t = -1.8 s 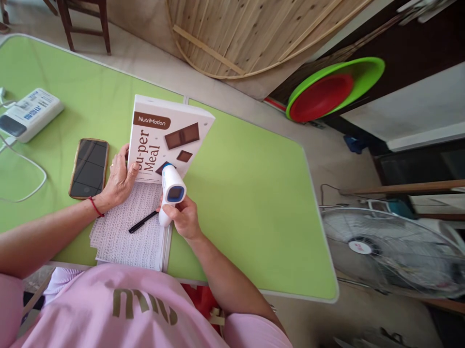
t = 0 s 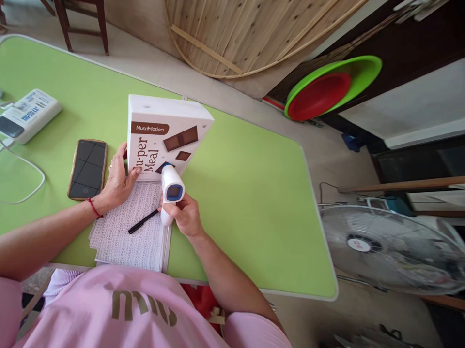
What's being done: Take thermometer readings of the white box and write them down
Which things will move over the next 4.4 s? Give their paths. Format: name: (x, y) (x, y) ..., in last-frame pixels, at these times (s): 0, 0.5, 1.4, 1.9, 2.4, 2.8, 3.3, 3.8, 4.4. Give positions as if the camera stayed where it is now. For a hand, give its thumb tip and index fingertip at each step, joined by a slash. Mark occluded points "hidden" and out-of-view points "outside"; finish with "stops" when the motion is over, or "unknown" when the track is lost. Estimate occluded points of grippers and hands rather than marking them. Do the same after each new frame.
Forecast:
white Super Meal box: (166, 139) (166, 136) (166, 135) (167, 135) (168, 140) (170, 134) (169, 129) stops
white and blue infrared thermometer: (171, 191) (172, 188) (173, 188) (180, 186) (203, 184) (204, 181) (210, 184) stops
black pen: (144, 221) (144, 221) (144, 221) (144, 221) (144, 221) (144, 221) (152, 209) (212, 210) (197, 193)
left hand: (141, 171)/(129, 143) (142, 175)/(128, 144) (140, 175)/(129, 144) (140, 174)/(129, 144) (134, 170)/(123, 163) (137, 178)/(139, 167) (141, 185)/(149, 177) (138, 186)/(146, 174) (145, 191)/(153, 178)
right hand: (160, 205)/(164, 201) (163, 200)/(166, 197) (164, 200)/(166, 197) (172, 200)/(174, 192) (205, 194)/(205, 179) (206, 190)/(209, 175) (166, 205)/(165, 206) (181, 194)/(184, 194) (174, 186)/(174, 186)

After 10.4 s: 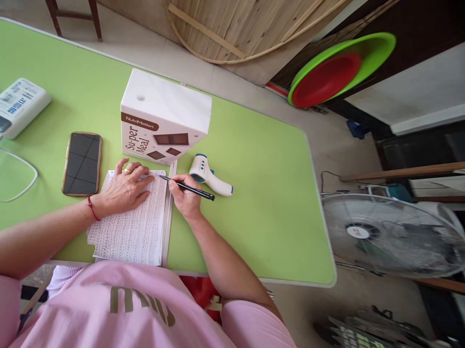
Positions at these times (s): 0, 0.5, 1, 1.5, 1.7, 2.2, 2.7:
black pen: (188, 188) (189, 188) (194, 189) (183, 206) (177, 205) (170, 228) (170, 228)
left hand: (147, 188)/(153, 181) (147, 189)/(153, 181) (148, 188)/(151, 181) (151, 214)/(149, 197) (150, 217)/(148, 194) (100, 157)/(99, 160) (66, 180)/(60, 158)
right hand: (169, 179)/(169, 182) (169, 179)/(170, 181) (176, 178)/(175, 179) (172, 181)/(166, 179) (175, 181)/(167, 181) (166, 194)/(156, 189) (92, 171)/(94, 155)

